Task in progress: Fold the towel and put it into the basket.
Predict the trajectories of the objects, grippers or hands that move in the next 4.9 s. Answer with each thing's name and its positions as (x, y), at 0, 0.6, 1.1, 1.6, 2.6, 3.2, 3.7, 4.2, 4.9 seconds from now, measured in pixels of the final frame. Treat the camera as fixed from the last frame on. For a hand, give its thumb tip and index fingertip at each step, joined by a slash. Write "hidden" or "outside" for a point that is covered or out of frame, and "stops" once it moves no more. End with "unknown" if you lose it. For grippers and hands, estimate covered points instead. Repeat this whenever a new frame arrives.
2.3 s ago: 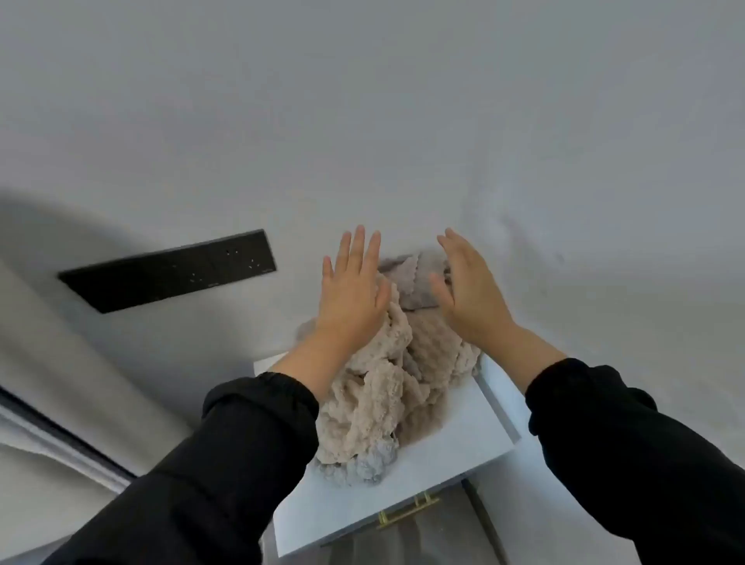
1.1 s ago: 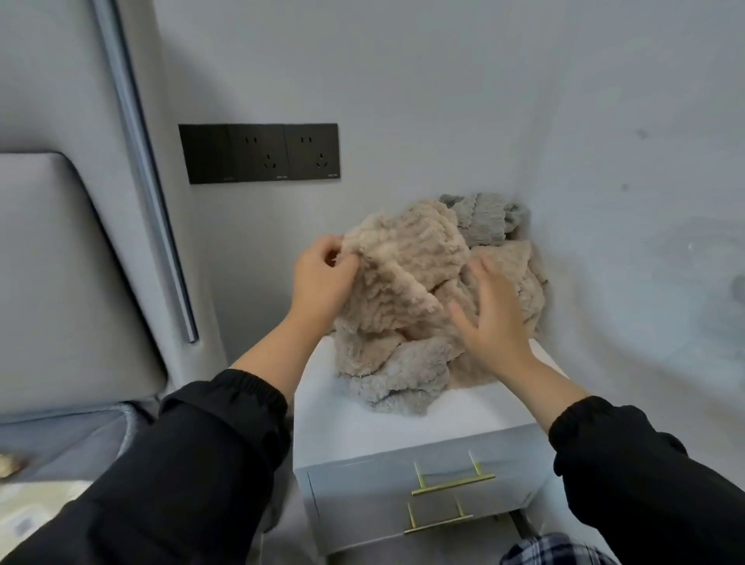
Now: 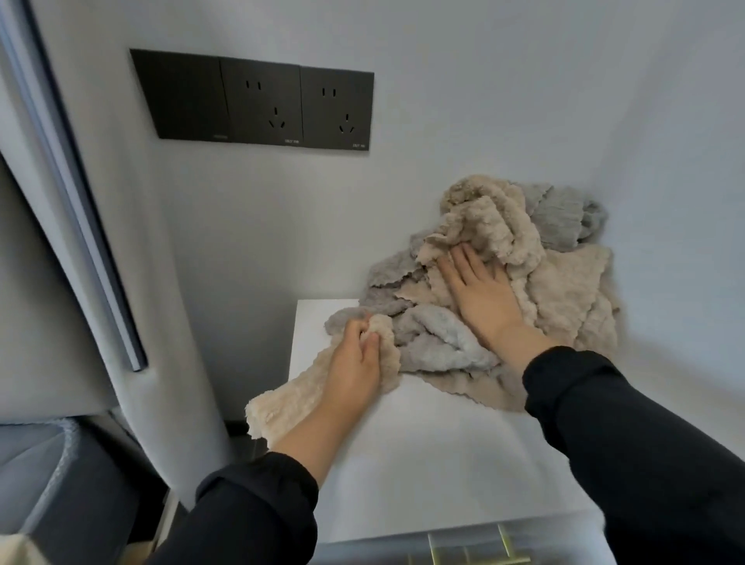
beige textured towel: (317, 382) (312, 389) (313, 409) (421, 491) outside outside (454, 440) (458, 495) (461, 500)
left hand: (373, 327)/(376, 334) (370, 333)/(374, 329) (368, 346)/(372, 357) (399, 329)/(414, 348) (566, 419)/(569, 440) (358, 392)/(386, 368) (335, 307)/(349, 306) (339, 407)/(346, 415) (350, 438)/(366, 424)
right hand: (446, 293)/(445, 251) (425, 342)/(422, 289) (432, 345)/(433, 306) (460, 386)/(451, 365) (567, 420)/(577, 406) (631, 439)/(691, 456) (572, 327)/(550, 331) (558, 432)/(554, 428) (562, 466)/(540, 472)

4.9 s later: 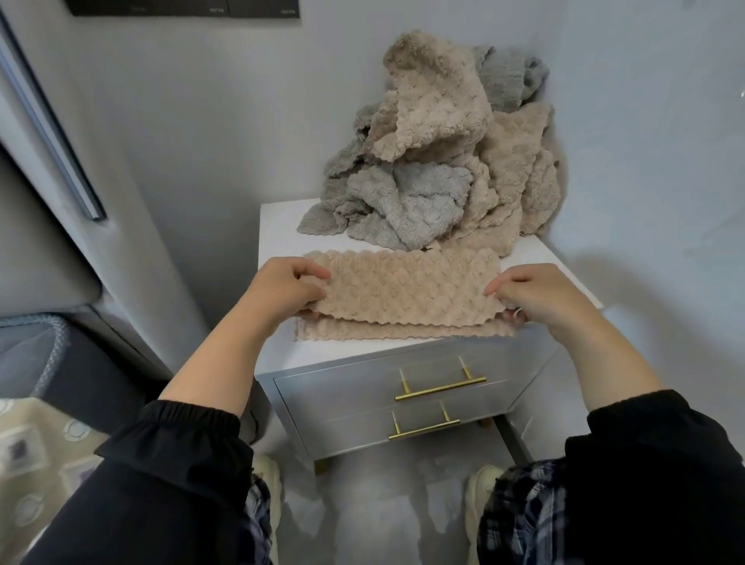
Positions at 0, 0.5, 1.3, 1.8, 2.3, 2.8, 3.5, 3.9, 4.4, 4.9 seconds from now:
beige textured towel: (405, 294) (407, 296) (414, 296) (409, 296) (414, 328) (428, 325) (418, 340) (423, 337) (415, 316) (417, 333)
left hand: (318, 293)/(330, 280) (321, 308)/(334, 288) (355, 294)/(357, 258) (417, 338)/(401, 298) (412, 289)/(377, 245) (390, 263)/(399, 266) (393, 289)/(399, 274) (385, 285)/(379, 296) (353, 238)/(368, 246) (369, 290)/(372, 272)
right hand: (504, 290)/(485, 295) (514, 303)/(500, 308) (503, 313)/(520, 337) (508, 281)/(513, 293) (490, 240)/(467, 236) (457, 251)/(467, 233) (458, 294)/(452, 296) (447, 279)/(488, 299) (451, 236)/(437, 238) (446, 279)/(446, 267)

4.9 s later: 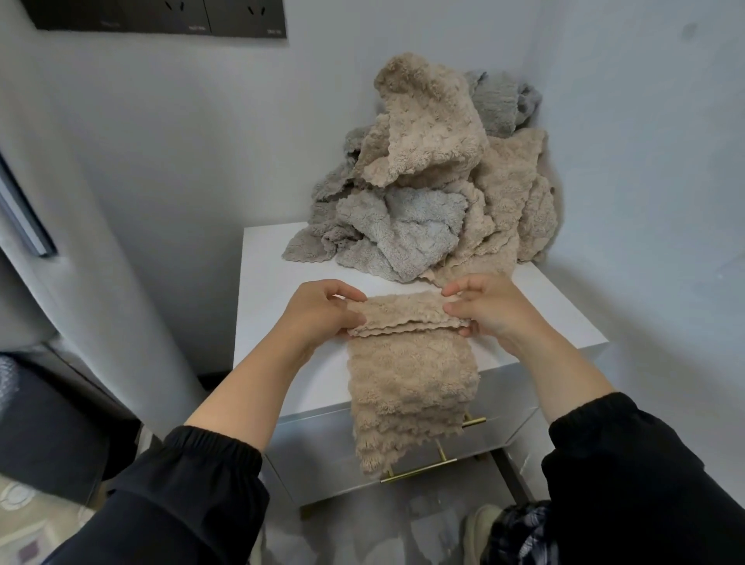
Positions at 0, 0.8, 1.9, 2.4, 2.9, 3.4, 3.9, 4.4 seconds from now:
beige textured towel: (411, 370) (410, 358) (412, 361) (411, 363) (408, 347) (403, 317) (406, 312) (412, 328)
left hand: (359, 323)/(362, 304) (349, 305)/(353, 294) (377, 302)/(369, 321) (382, 337)/(364, 295) (370, 326)/(358, 314) (366, 310)/(359, 285) (355, 308)/(362, 285) (379, 295)/(379, 319)
right hand: (441, 310)/(442, 298) (443, 303)/(441, 288) (445, 314)/(452, 323) (439, 331)/(445, 302) (436, 326)/(428, 299) (434, 310)/(433, 280) (442, 308)/(444, 277) (446, 297)/(445, 311)

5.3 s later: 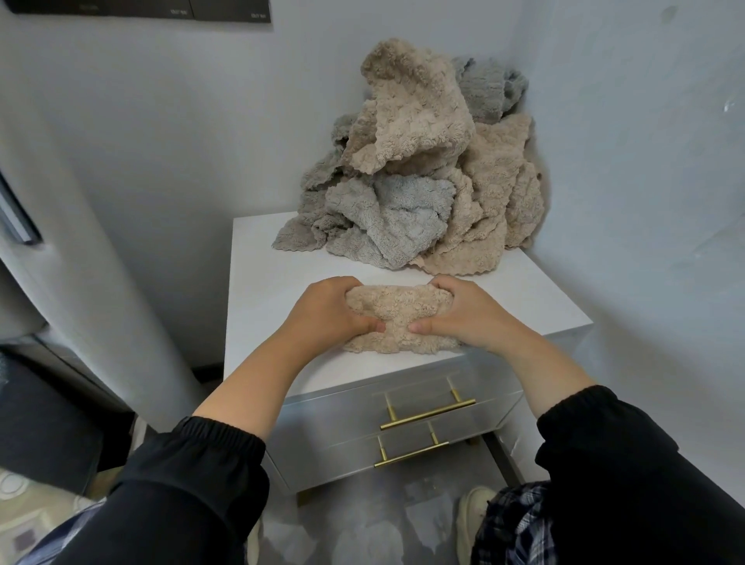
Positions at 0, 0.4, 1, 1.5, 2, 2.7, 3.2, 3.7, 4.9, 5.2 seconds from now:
beige textured towel: (399, 316) (394, 296) (412, 228) (413, 19) outside outside hidden hidden hidden hidden
left hand: (386, 326)/(370, 297) (383, 305)/(367, 286) (387, 196)/(373, 188) outside outside unknown
right hand: (399, 329)/(415, 286) (403, 286)/(418, 271) (433, 181)/(462, 187) outside/(448, 5) outside outside unknown

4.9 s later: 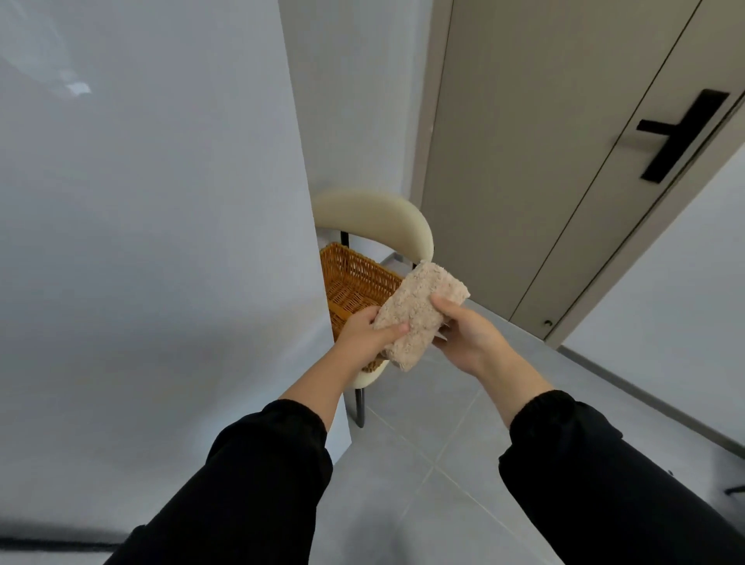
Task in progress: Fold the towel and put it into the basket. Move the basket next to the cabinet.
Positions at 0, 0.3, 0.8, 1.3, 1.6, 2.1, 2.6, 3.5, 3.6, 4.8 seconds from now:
beige textured towel: (419, 312) (439, 248) (401, 212) (342, 241) (334, 259) (324, 276) (312, 303) (302, 313) (303, 313) (315, 307)
left hand: (411, 324)/(401, 310) (432, 273)/(423, 261) (401, 236)/(391, 232) (339, 254)/(334, 259) (327, 273)/(324, 273) (308, 294)/(294, 294) (306, 316)/(304, 313) (303, 323)/(299, 322) (303, 324)/(297, 325) (320, 327)/(320, 331)
right hand: (427, 298)/(421, 296) (442, 239)/(435, 235) (395, 212)/(389, 214) (339, 243)/(337, 246) (329, 261)/(328, 265) (324, 281)/(324, 281) (317, 303)/(313, 307) (316, 321)/(303, 315) (321, 318)/(309, 313) (359, 269)/(356, 258)

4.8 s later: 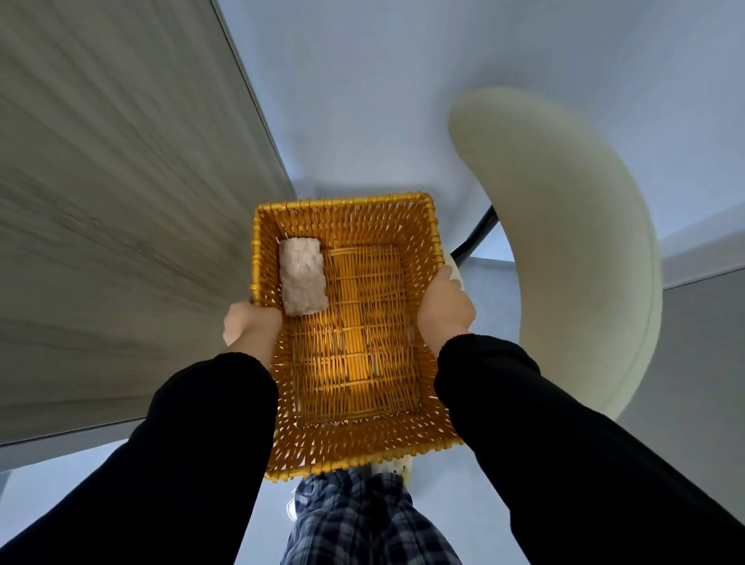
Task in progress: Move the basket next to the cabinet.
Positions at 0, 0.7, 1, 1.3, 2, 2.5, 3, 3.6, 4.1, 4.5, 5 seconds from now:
beige textured towel: (303, 276) (283, 283) (235, 291) (180, 356) hidden hidden hidden hidden outside outside outside
orange wicker basket: (355, 332) (353, 357) (323, 394) (302, 485) outside hidden hidden outside outside outside outside
left hand: (267, 313)/(268, 315) (238, 330)/(238, 331) (170, 343)/(170, 330) (89, 408)/(84, 389) unknown
right hand: (430, 288)/(451, 265) (462, 286)/(472, 274) (478, 345)/(503, 313) (531, 472)/(564, 416) unknown

